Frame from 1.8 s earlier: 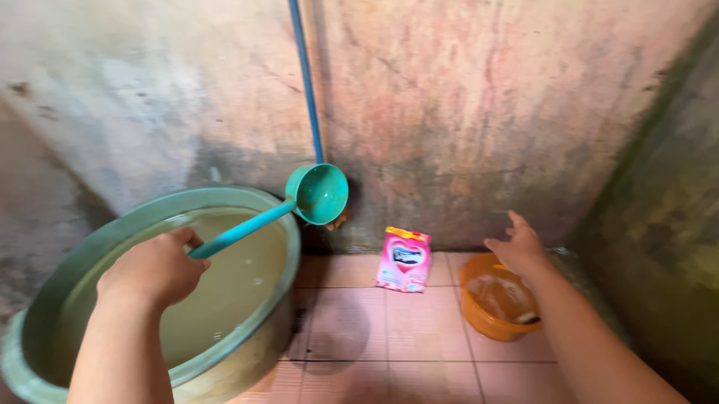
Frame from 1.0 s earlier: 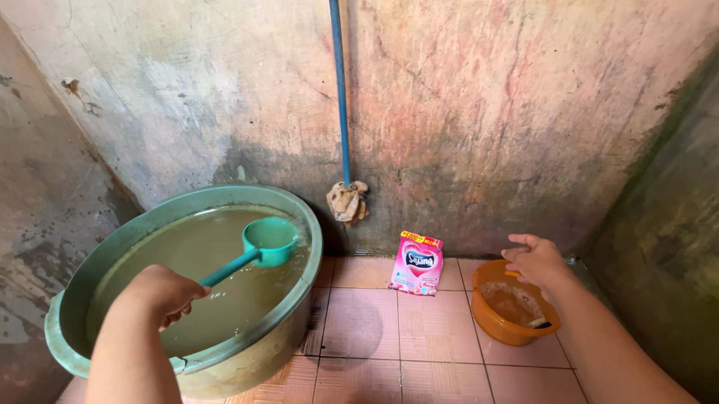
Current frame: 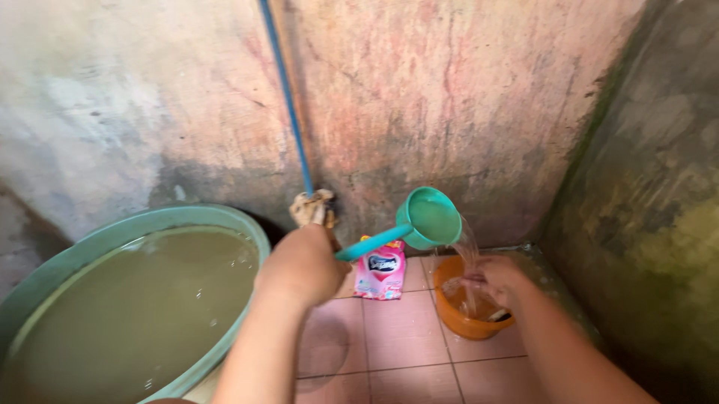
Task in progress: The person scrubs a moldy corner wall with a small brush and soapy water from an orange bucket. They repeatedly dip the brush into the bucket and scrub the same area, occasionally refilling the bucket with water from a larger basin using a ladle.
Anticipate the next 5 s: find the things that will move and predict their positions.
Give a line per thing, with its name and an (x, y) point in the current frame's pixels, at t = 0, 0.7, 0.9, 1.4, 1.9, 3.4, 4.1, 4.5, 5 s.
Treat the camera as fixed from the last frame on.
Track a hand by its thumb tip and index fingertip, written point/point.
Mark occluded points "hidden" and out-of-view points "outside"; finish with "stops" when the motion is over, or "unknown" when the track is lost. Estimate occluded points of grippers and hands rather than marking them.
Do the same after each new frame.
teal long-handled ladle: (424, 220) (487, 199) (478, 206) (340, 192) (150, 282) hidden hidden hidden hidden
orange plastic bucket: (472, 305) (472, 305) (472, 305) (472, 305) (472, 305) (472, 290) (521, 207) (543, 187) (581, 225)
small black scrub brush: (499, 315) (499, 315) (499, 315) (499, 315) (499, 315) (499, 315) (499, 315) (499, 315) (595, 296)
left hand: (342, 270)/(332, 260) (399, 241)/(405, 228) (383, 245)/(393, 224) (198, 275)/(192, 271) (140, 281)/(92, 246) (344, 175)/(367, 168) (495, 192)/(453, 209) (521, 171)/(514, 179) (570, 204)/(497, 203)
right hand: (481, 264)/(472, 262) (475, 257)/(472, 256) (487, 252)/(485, 252) (469, 251)/(489, 229) (471, 257)/(476, 245) (507, 297)/(508, 305) (581, 216)/(568, 226) (627, 195)/(622, 220) (596, 284)/(571, 265)

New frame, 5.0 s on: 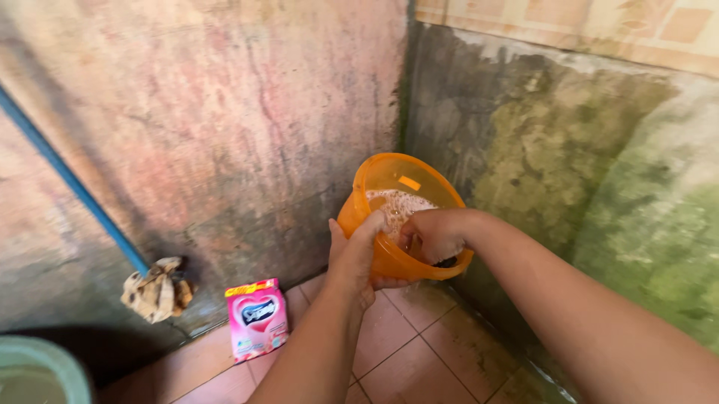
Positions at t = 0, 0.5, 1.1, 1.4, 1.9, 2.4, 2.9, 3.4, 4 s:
orange plastic bucket: (402, 218) (438, 211) (420, 193) (425, 196) (418, 199) (401, 198) (381, 186) (371, 187) (379, 188)
small black scrub brush: (443, 259) (440, 239) (565, 229) (622, 107) (563, 212) (532, 230) (556, 118) (536, 120) (500, 150)
left hand: (380, 210)/(331, 220) (412, 206)/(378, 215) (387, 184)/(376, 196) (387, 184)/(376, 201) (381, 189)/(376, 202) (369, 189)/(367, 200) (354, 182)/(360, 183) (344, 184)/(351, 186) (350, 184)/(356, 188)
right hand: (428, 263)/(408, 253) (444, 256)/(432, 232) (580, 234)/(528, 217) (640, 135)/(586, 98) (593, 212)/(537, 197) (536, 233)/(513, 209) (581, 133)/(528, 104) (578, 134)/(517, 105) (535, 155)/(484, 136)

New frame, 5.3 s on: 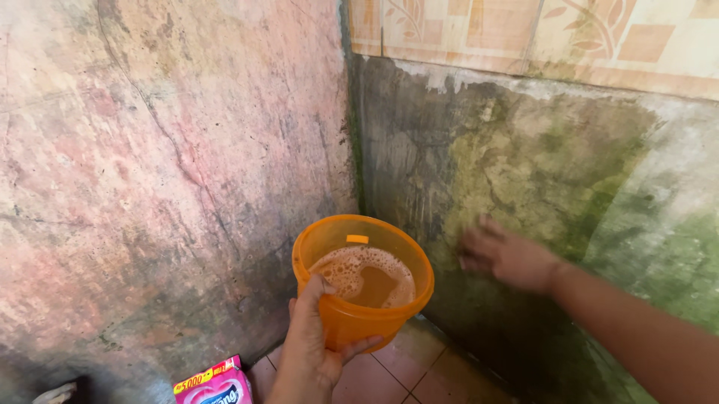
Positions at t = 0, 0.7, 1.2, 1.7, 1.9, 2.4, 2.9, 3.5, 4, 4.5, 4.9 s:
orange plastic bucket: (363, 279) (395, 287) (382, 284) (380, 278) (374, 280) (369, 278) (364, 275) (376, 281) (384, 286) (401, 292) (426, 299)
small black scrub brush: (472, 244) (405, 241) (490, 265) (478, 155) (466, 260) (448, 188) (454, 169) (469, 243) (515, 294) (560, 196) (487, 230)
left hand: (319, 271)/(318, 283) (356, 278)/(344, 285) (339, 275)/(335, 284) (338, 271)/(332, 278) (333, 272)/(331, 280) (326, 270)/(333, 276) (321, 271)/(335, 275) (331, 273)/(334, 282) (338, 279)/(339, 286) (354, 284)/(350, 292) (393, 297)/(351, 297)
right hand: (501, 264)/(457, 260) (397, 246)/(390, 232) (508, 281)/(478, 268) (521, 182)/(472, 157) (492, 276)/(456, 263) (466, 205)/(441, 188) (483, 194)/(449, 173) (493, 255)/(455, 245) (537, 327)/(496, 307) (600, 228)/(550, 201) (508, 262)/(485, 216)

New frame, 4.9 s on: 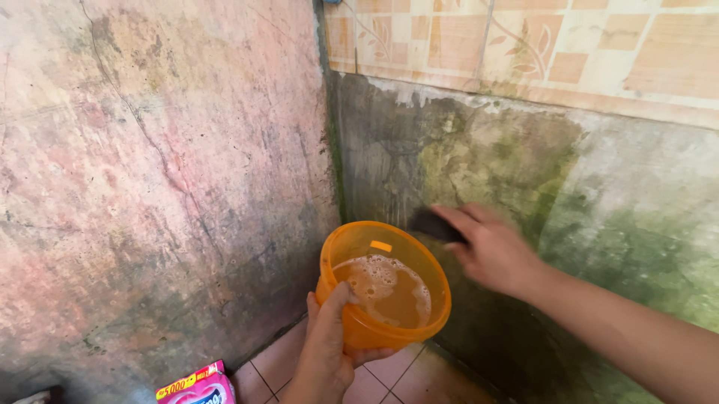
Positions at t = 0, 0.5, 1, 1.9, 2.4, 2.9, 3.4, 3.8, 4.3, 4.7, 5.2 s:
orange plastic bucket: (383, 287) (425, 294) (423, 299) (421, 292) (413, 294) (410, 298) (408, 290) (436, 291) (434, 286) (406, 268) (384, 271)
small black scrub brush: (438, 227) (450, 224) (547, 294) (579, 145) (519, 271) (523, 245) (524, 199) (423, 290) (531, 200) (516, 253) (528, 310)
left hand: (351, 283)/(319, 290) (391, 289)/(365, 291) (380, 290)/(368, 291) (373, 280)/(379, 279) (369, 285)/(368, 288) (367, 285)/(365, 292) (365, 278)/(347, 286) (399, 291)/(374, 288) (395, 286)/(384, 282) (367, 283)/(365, 276) (345, 284)/(352, 280)
right hand: (456, 253)/(437, 214) (466, 241)/(453, 207) (559, 318)/(522, 303) (616, 185)/(565, 150) (539, 295)/(498, 280) (579, 271)/(511, 252) (558, 232)/(512, 198) (436, 317)/(421, 288) (590, 238)/(518, 202) (559, 274)/(500, 256) (554, 336)/(514, 318)

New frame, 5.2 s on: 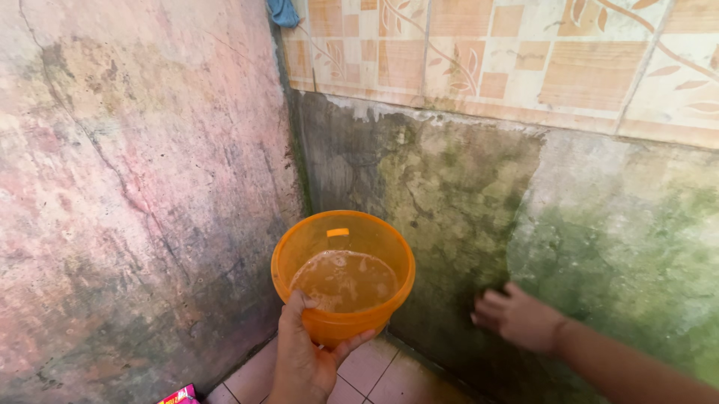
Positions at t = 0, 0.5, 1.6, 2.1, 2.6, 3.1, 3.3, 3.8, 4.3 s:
orange plastic bucket: (343, 276) (341, 276) (327, 273) (313, 280) (357, 283) (357, 286) (343, 286) (332, 273) (324, 276)
small black scrub brush: (483, 305) (452, 197) (440, 282) (437, 234) (346, 293) (476, 171) (481, 277) (505, 177) (486, 223)
left hand: (305, 290)/(314, 287) (305, 290)/(312, 283) (294, 291)/(301, 282) (285, 295)/(280, 291) (322, 294)/(300, 289) (323, 295)/(305, 290) (311, 294)/(303, 288) (302, 290)/(302, 277) (294, 290)/(296, 281)
right hand: (507, 327)/(472, 314) (485, 228)/(445, 198) (457, 297)/(423, 285) (467, 242)/(429, 227) (359, 310)/(346, 288) (523, 191)/(471, 164) (508, 293)/(467, 282) (548, 209)/(501, 180) (542, 245)/(481, 222)

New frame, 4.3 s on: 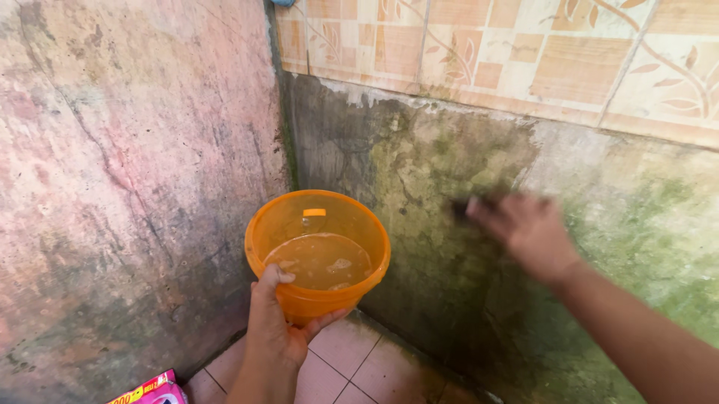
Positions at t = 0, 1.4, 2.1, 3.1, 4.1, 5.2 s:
orange plastic bucket: (317, 256) (330, 272) (353, 273) (309, 271) (322, 259) (300, 267)
small black scrub brush: (473, 210) (396, 214) (465, 172) (462, 279) (350, 234) (438, 267)
left hand: (287, 268)/(287, 261) (298, 281)/(264, 283) (317, 279)/(282, 288) (276, 275)/(271, 275) (297, 267)/(247, 263) (268, 270)/(265, 271)
right hand: (525, 232)/(469, 208) (407, 239)/(394, 209) (495, 202)/(458, 167) (490, 288)/(449, 274) (363, 250)/(353, 223) (456, 282)/(428, 273)

